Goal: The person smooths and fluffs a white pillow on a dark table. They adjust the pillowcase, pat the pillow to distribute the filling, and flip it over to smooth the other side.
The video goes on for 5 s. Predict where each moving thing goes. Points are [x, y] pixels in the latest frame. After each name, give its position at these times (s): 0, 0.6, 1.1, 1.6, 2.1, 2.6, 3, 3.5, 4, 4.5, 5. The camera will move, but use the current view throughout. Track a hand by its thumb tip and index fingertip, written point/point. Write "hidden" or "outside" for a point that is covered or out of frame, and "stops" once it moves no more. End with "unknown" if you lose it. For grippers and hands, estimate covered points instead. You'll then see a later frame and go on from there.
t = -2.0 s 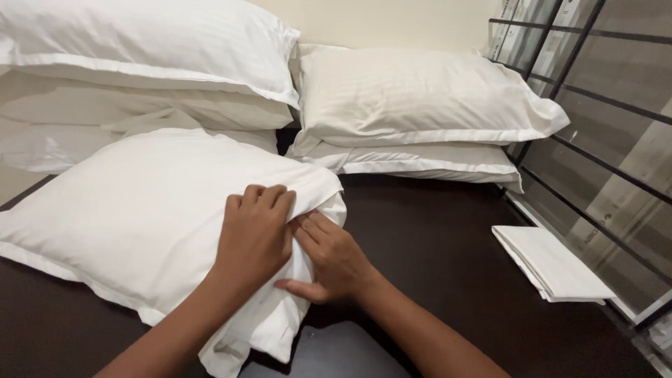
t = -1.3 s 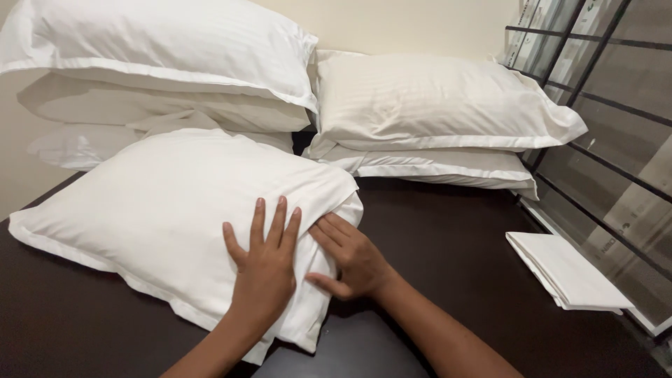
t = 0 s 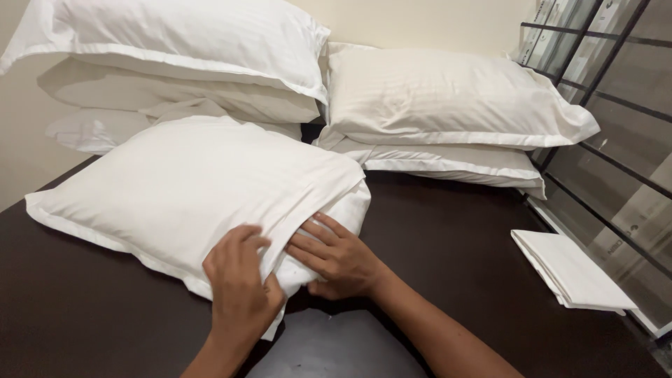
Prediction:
left hand: [266, 276]/[267, 241] [263, 288]/[244, 287] [264, 284]/[247, 276] [279, 296]/[254, 284] [284, 306]/[276, 307] [305, 314]/[292, 301] [303, 314]/[299, 298] [310, 298]/[306, 291] [310, 294]/[302, 287] [309, 303]/[303, 293] [325, 315]/[325, 310]
right hand: [308, 287]/[287, 246] [309, 318]/[291, 248] [315, 259]/[297, 240] [321, 284]/[290, 258] [309, 281]/[284, 266] [299, 281]/[287, 267] [306, 289]/[287, 266] [300, 278]/[285, 255] [302, 276]/[290, 256] [306, 275]/[290, 257] [279, 250]/[278, 223]

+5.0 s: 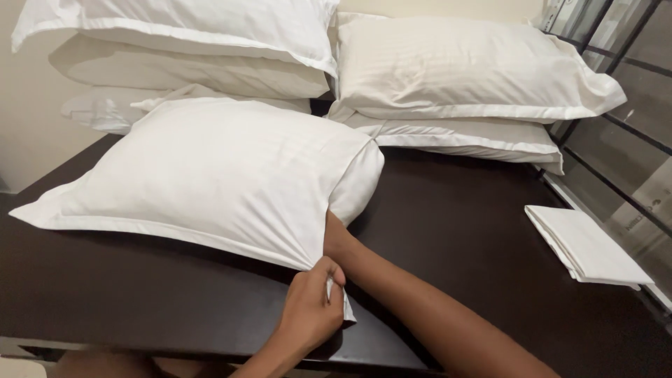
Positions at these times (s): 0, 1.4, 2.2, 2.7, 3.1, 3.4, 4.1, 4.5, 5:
left hand: [337, 283]/[338, 279] [344, 173]/[346, 142] [365, 139]/[365, 141] [369, 160]/[369, 156] [376, 142]/[377, 139] [376, 130]/[375, 132] [375, 131]/[375, 128] [395, 150]/[395, 146] [376, 163]/[379, 154]
right hand: [290, 222]/[289, 197] [359, 228]/[344, 204] [363, 180]/[363, 161] [361, 182]/[361, 162] [369, 173]/[370, 163] [369, 161]/[368, 152] [368, 169]/[367, 141] [360, 164]/[353, 154] [361, 166]/[352, 161]

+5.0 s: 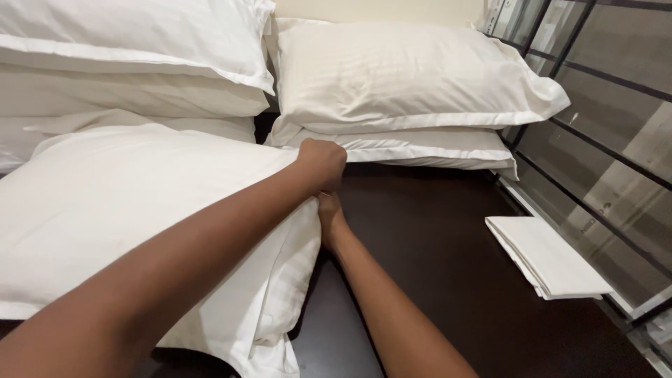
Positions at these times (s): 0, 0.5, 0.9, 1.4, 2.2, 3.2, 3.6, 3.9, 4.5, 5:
white pillow in striped pillowcase: [136, 231] [145, 227] [139, 222] [138, 220] [140, 219] [127, 223] [118, 217] [113, 221] [92, 237] [94, 238]
left hand: [326, 182]/[329, 172] [313, 192]/[315, 182] [312, 184]/[312, 184] [309, 173]/[303, 166] [289, 213]/[286, 213] [293, 257]/[289, 256] [284, 233]/[278, 233] [296, 244]/[287, 240] [300, 239]/[277, 248] [300, 235]/[283, 242]
right hand: [310, 186]/[302, 180] [310, 190]/[306, 190] [324, 186]/[313, 196] [322, 187]/[319, 206] [313, 215]/[297, 213] [300, 226]/[286, 224] [294, 219]/[282, 220] [283, 222]/[274, 224] [270, 242]/[262, 249] [271, 232]/[259, 242]

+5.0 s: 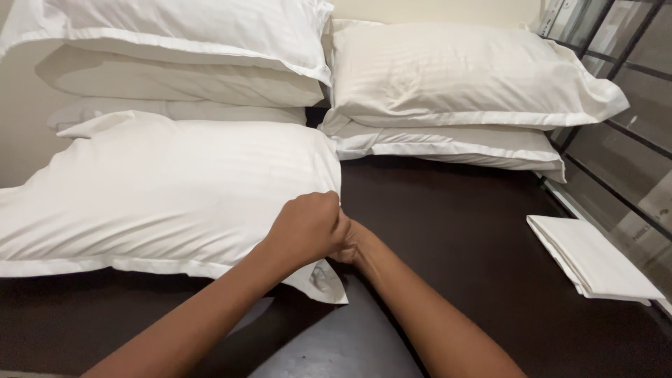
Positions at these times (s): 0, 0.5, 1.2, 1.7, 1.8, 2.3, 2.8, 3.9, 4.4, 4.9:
white pillow in striped pillowcase: [173, 200] [162, 204] [161, 206] [164, 205] [165, 205] [160, 202] [158, 207] [156, 206] [148, 211] [141, 220]
left hand: [342, 213]/[326, 219] [347, 215]/[327, 219] [318, 199]/[321, 190] [312, 227]/[331, 212] [315, 225]/[333, 206] [297, 239]/[295, 239] [291, 264]/[281, 253] [266, 266]/[260, 255] [262, 245]/[241, 251] [303, 203]/[304, 154]
right hand: [312, 214]/[300, 222] [308, 242]/[296, 232] [315, 254]/[306, 253] [322, 264]/[323, 255] [324, 261]/[324, 254] [324, 241]/[325, 234] [320, 248]/[314, 237] [294, 270]/[279, 247] [297, 230]/[294, 226] [287, 237]/[282, 236]

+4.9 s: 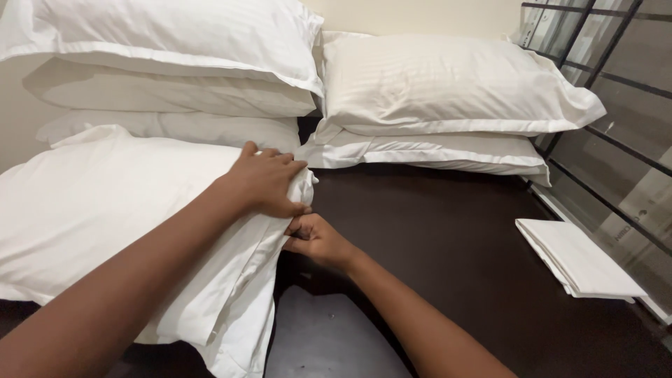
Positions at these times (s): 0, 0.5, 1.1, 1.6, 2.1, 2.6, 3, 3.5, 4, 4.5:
white pillow in striped pillowcase: [139, 231] [137, 229] [132, 228] [136, 226] [138, 224] [133, 227] [139, 222] [138, 219] [125, 223] [121, 222]
left hand: [301, 212]/[300, 163] [280, 216]/[311, 187] [276, 221]/[272, 205] [281, 210]/[288, 197] [287, 218]/[289, 208] [293, 204]/[293, 196] [298, 210]/[303, 195] [297, 208]/[302, 191] [275, 234]/[293, 186] [255, 247]/[256, 175]
right hand: [285, 245]/[280, 245] [296, 248]/[291, 238] [306, 219]/[301, 216] [308, 218]/[309, 217] [313, 212]/[314, 206] [320, 210]/[309, 199] [303, 224]/[301, 214] [278, 260]/[274, 256] [265, 269]/[271, 271] [277, 259]/[285, 265]

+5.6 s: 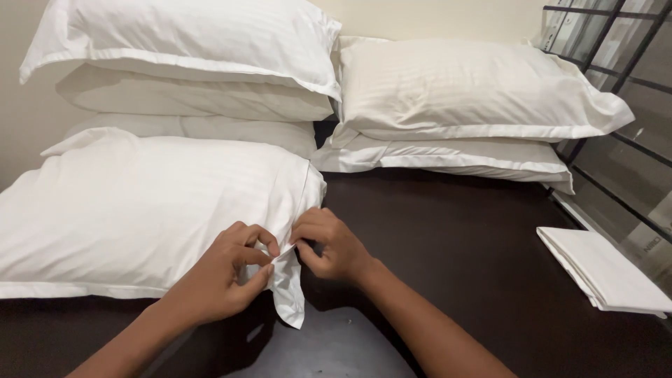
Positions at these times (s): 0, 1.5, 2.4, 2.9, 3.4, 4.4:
white pillow in striped pillowcase: [158, 218] [157, 221] [158, 223] [159, 224] [151, 227] [146, 231]
left hand: [269, 274]/[271, 272] [260, 268]/[261, 260] [269, 261]/[272, 236] [269, 261]/[251, 271] [261, 266]/[234, 285] [313, 214]/[312, 198]
right hand: [301, 248]/[295, 245] [269, 252]/[284, 253] [282, 241]/[289, 241] [285, 276]/[291, 266] [312, 246]/[306, 236] [318, 221]/[319, 223]

